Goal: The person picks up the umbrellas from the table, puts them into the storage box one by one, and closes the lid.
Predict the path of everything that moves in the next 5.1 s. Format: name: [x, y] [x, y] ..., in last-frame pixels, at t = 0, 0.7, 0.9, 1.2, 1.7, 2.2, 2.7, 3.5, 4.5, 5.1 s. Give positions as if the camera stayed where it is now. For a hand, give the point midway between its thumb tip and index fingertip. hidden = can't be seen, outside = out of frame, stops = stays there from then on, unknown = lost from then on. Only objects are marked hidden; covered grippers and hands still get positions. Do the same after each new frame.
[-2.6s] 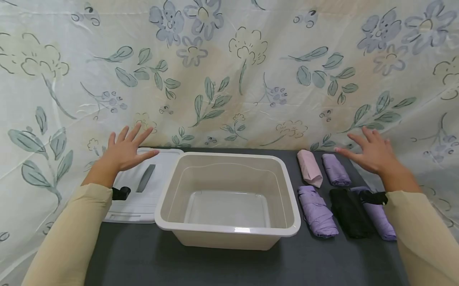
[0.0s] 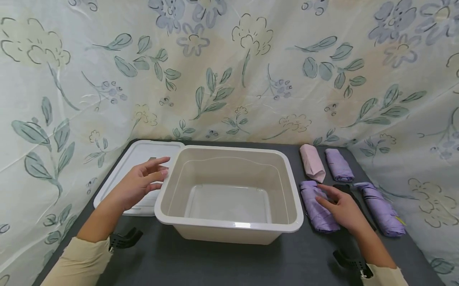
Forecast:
lavender folded umbrella: [318, 207] [318, 207] [318, 207] [318, 207] [318, 207] [318, 207] [318, 207] [315, 206] [314, 199] [317, 187]
right hand: [319, 192] [317, 198] [317, 199] [317, 200] [317, 201] [315, 200] [314, 200] [311, 202] [312, 193] [314, 179]

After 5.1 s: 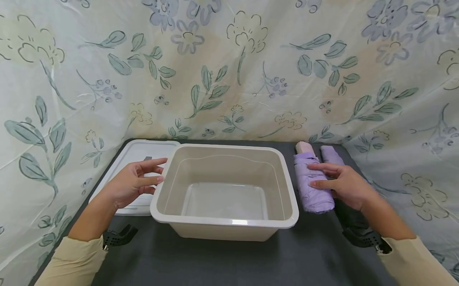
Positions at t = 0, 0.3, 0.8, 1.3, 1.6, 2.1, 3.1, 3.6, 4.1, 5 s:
lavender folded umbrella: [313, 184] [311, 175] [301, 167] [278, 169] [262, 169] [242, 173] [214, 187] [206, 194] [202, 198] [203, 201]
right hand: [310, 175] [308, 167] [298, 157] [274, 158] [259, 159] [238, 164] [208, 180] [199, 192] [196, 197] [196, 196]

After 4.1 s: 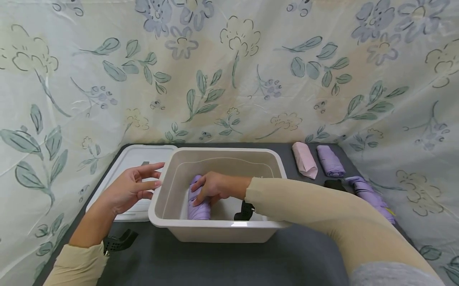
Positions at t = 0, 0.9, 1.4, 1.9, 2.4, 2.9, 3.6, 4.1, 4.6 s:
lavender folded umbrella: [199, 200] [200, 203] [191, 205] stops
right hand: [193, 200] [193, 199] [190, 201] [190, 198] [201, 185] [225, 173] [281, 158] [314, 164] [338, 176]

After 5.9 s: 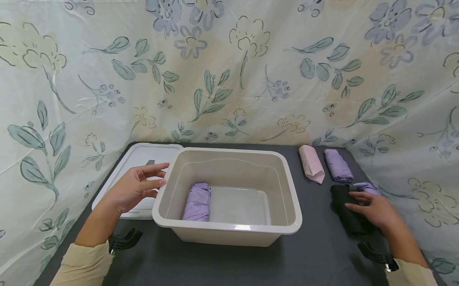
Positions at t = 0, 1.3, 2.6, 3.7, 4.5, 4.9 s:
black folded umbrella: [351, 210] [349, 209] [335, 194] [314, 177] [265, 174] [249, 174]
right hand: [351, 198] [341, 199] [328, 182] [308, 161] [261, 158] [245, 160]

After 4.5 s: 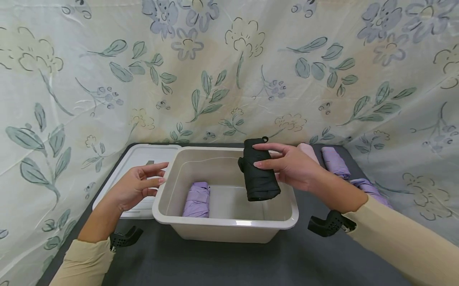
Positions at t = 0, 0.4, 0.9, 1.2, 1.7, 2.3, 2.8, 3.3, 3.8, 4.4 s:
black folded umbrella: [260, 169] [245, 169] [228, 174] [219, 181] [211, 191] [203, 197] [207, 198] [215, 201] stops
right hand: [257, 155] [242, 158] [223, 165] [215, 173] [205, 186] [198, 193] [203, 194] [212, 196] [217, 189] [227, 172]

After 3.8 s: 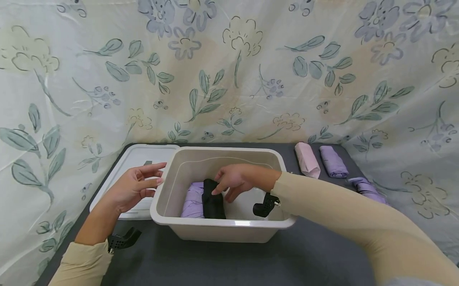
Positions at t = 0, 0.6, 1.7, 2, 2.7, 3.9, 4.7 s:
right hand: [215, 189] [225, 171] [270, 156] [290, 156] [324, 164] [369, 178] [377, 187]

